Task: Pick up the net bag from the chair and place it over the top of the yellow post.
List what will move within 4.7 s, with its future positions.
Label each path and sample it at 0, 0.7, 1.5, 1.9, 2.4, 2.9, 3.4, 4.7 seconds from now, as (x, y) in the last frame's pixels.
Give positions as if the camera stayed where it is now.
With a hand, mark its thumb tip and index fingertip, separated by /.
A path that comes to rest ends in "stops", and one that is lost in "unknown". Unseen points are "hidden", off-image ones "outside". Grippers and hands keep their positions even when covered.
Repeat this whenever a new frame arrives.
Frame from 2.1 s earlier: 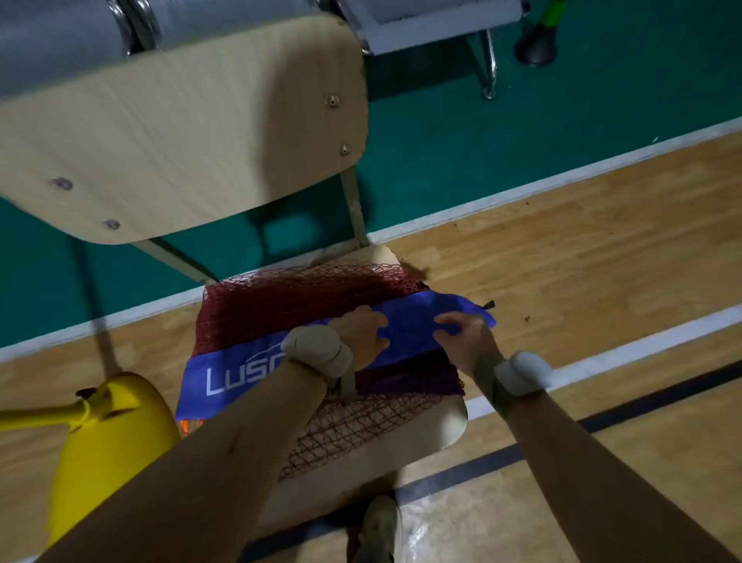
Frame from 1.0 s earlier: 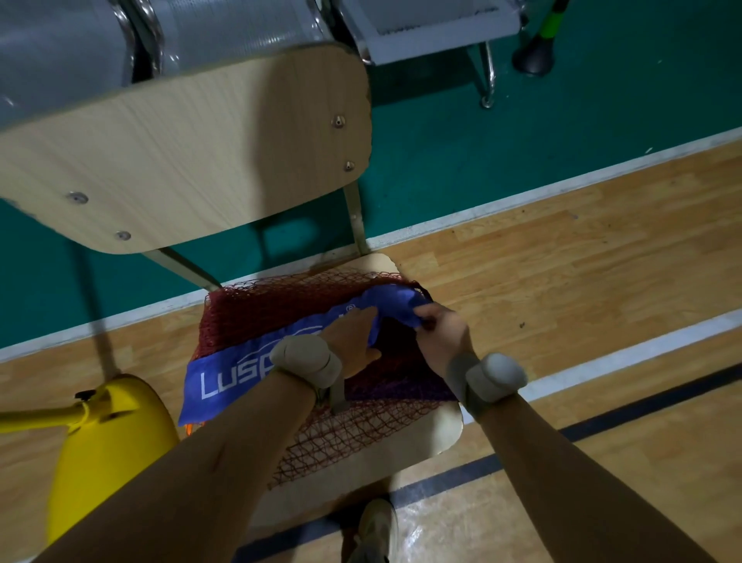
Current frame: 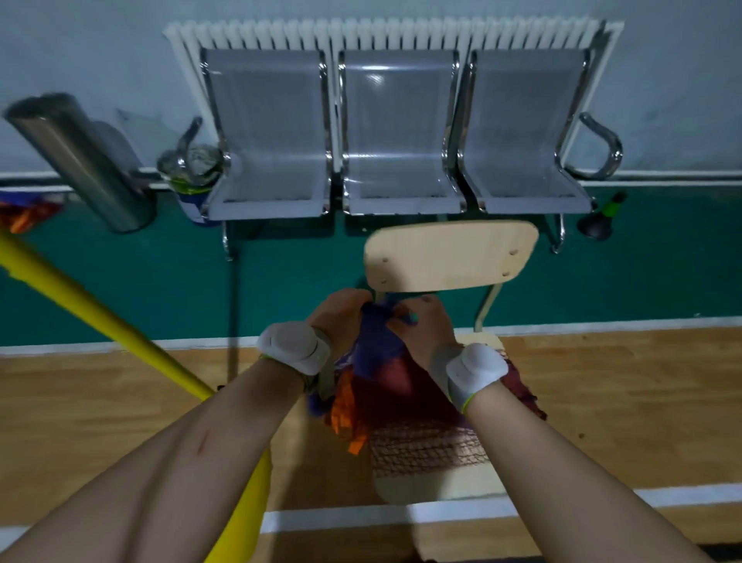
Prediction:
blue net bag sleeve with red net: (373, 354) (107, 323) outside outside outside outside hidden hidden
left hand: (350, 302)/(360, 300) (80, 246)/(82, 224) outside outside unknown
right hand: (383, 317)/(385, 312) (149, 187)/(122, 201) outside outside outside unknown

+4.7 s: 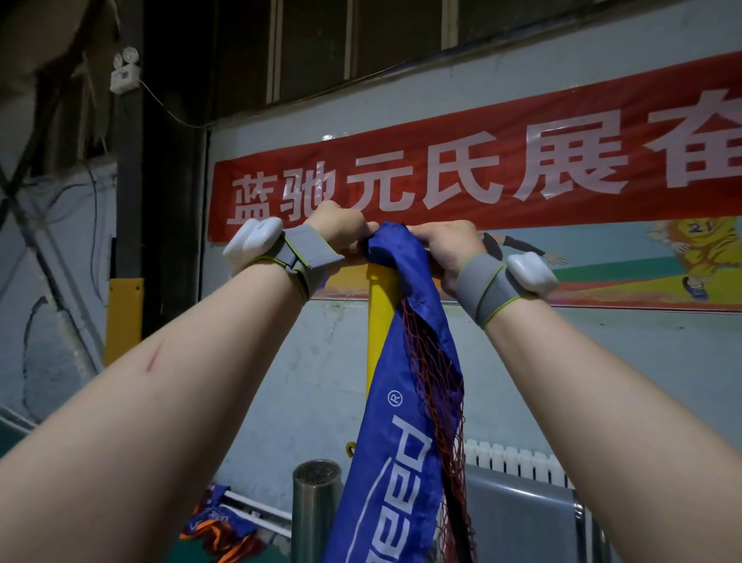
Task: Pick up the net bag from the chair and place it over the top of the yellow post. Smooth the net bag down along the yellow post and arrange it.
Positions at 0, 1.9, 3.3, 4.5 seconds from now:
blue net bag sleeve with red net: (406, 406) (397, 453) (412, 381) (401, 390)
left hand: (371, 231)/(374, 240) (356, 338)/(351, 345) (366, 323)/(372, 327) (366, 345)/(363, 363)
right hand: (398, 233)/(398, 240) (451, 329)/(451, 315) (410, 333)/(401, 340) (411, 353)/(407, 358)

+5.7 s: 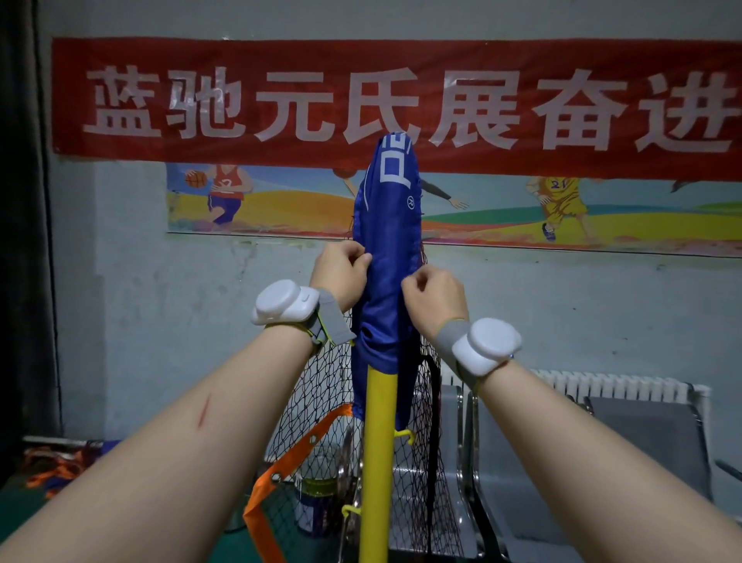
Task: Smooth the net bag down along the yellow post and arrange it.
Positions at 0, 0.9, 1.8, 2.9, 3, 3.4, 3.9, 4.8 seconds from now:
blue net bag sleeve with red net: (387, 273) (385, 264) (383, 259) (390, 257) stops
left hand: (364, 254)/(365, 268) (361, 299)/(369, 297) (363, 313)/(362, 325) (365, 295)/(364, 310) (363, 304)/(362, 320) (362, 261)/(368, 261) (368, 254)/(365, 264) (352, 243)/(362, 244)
right hand: (410, 271)/(405, 281) (406, 312)/(407, 319) (405, 314)/(404, 320) (412, 314)/(415, 328) (412, 323)/(418, 335) (419, 273)/(420, 273) (414, 262)/(414, 279) (415, 244)/(417, 244)

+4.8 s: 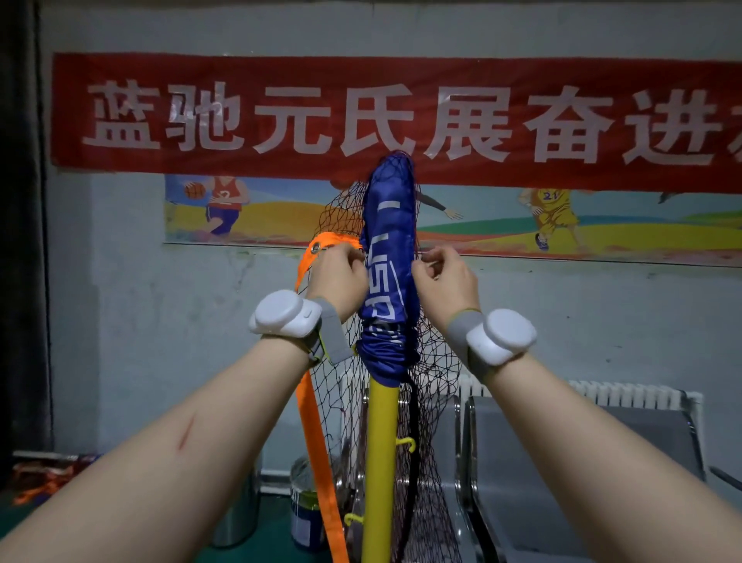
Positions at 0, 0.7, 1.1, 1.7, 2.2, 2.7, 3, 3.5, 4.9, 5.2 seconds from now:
left hand: (355, 257)/(364, 258) (366, 273)/(369, 281) (350, 208)/(358, 234) (358, 172)/(373, 191) (381, 172)/(395, 199) (368, 188)/(377, 208) (366, 195)/(377, 211) (366, 196)/(377, 205) (350, 255)/(367, 259) (370, 230)/(378, 236)
right hand: (415, 258)/(417, 257) (410, 286)/(418, 296) (395, 198)/(405, 169) (416, 133)/(404, 137) (434, 181)/(433, 175) (470, 203)/(456, 218) (416, 175)/(415, 182) (458, 195)/(457, 208) (436, 259)/(445, 270) (414, 230)/(417, 235)

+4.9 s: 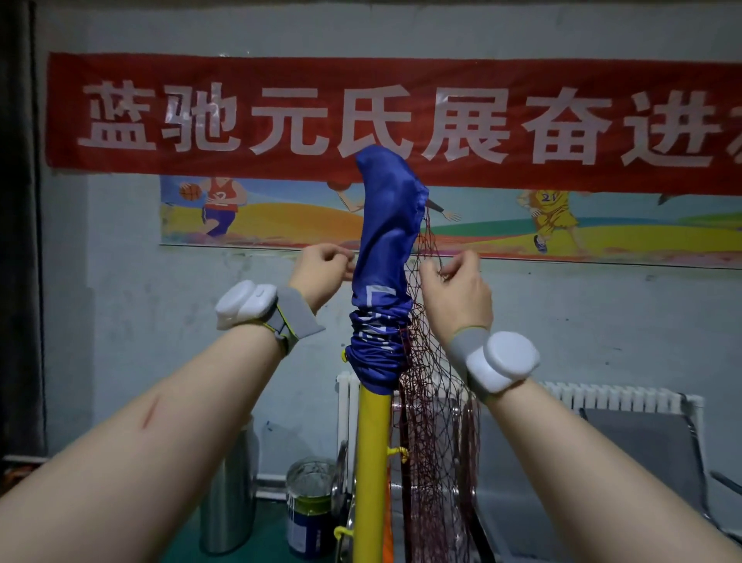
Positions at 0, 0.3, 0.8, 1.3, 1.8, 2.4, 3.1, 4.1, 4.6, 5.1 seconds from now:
left hand: (340, 257)/(357, 261) (360, 231)/(369, 238) (356, 267)/(357, 285) (380, 250)/(383, 258) (342, 306)/(355, 317) (343, 347)/(342, 351) (345, 346)/(340, 351) (351, 363)/(342, 367) (342, 356)/(337, 359) (340, 362)/(343, 363)
right hand: (428, 262)/(438, 272) (406, 230)/(409, 236) (400, 284)/(418, 294) (407, 286)/(417, 294) (422, 302)/(428, 293) (400, 353)/(392, 347) (359, 368)/(352, 377) stops

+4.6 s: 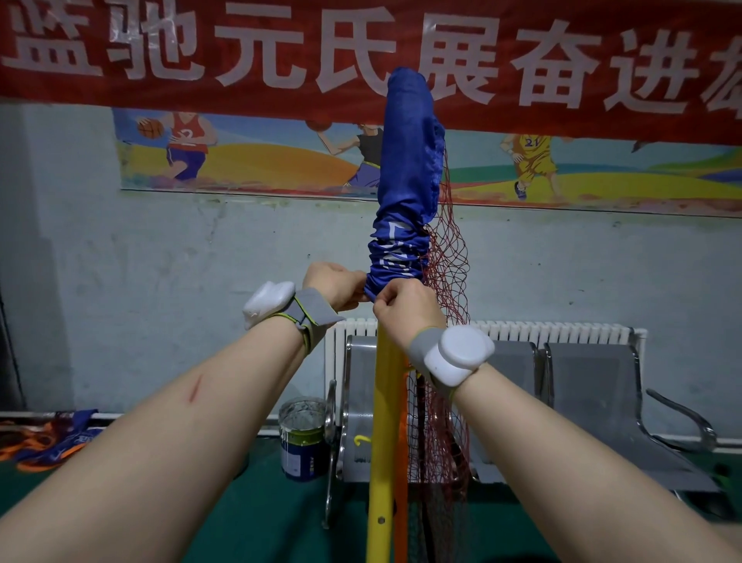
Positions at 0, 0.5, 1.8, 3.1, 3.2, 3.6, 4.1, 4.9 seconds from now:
blue net bag sleeve with red net: (406, 195) (408, 193) (406, 192) (399, 191) (398, 190) (400, 197) (409, 214) (405, 218)
left hand: (362, 285)/(360, 287) (360, 290)/(366, 290) (374, 285)/(367, 291) (362, 289)/(361, 289) (360, 290)/(361, 289) (359, 307)/(359, 308) (363, 346)/(363, 348) (368, 312)/(369, 313)
right hand: (382, 299)/(373, 305) (383, 298)/(375, 304) (369, 294)/(375, 290) (366, 287)/(367, 291) (367, 287)/(365, 292) (372, 304)/(362, 311) (377, 340)/(372, 347) (413, 328)/(412, 340)

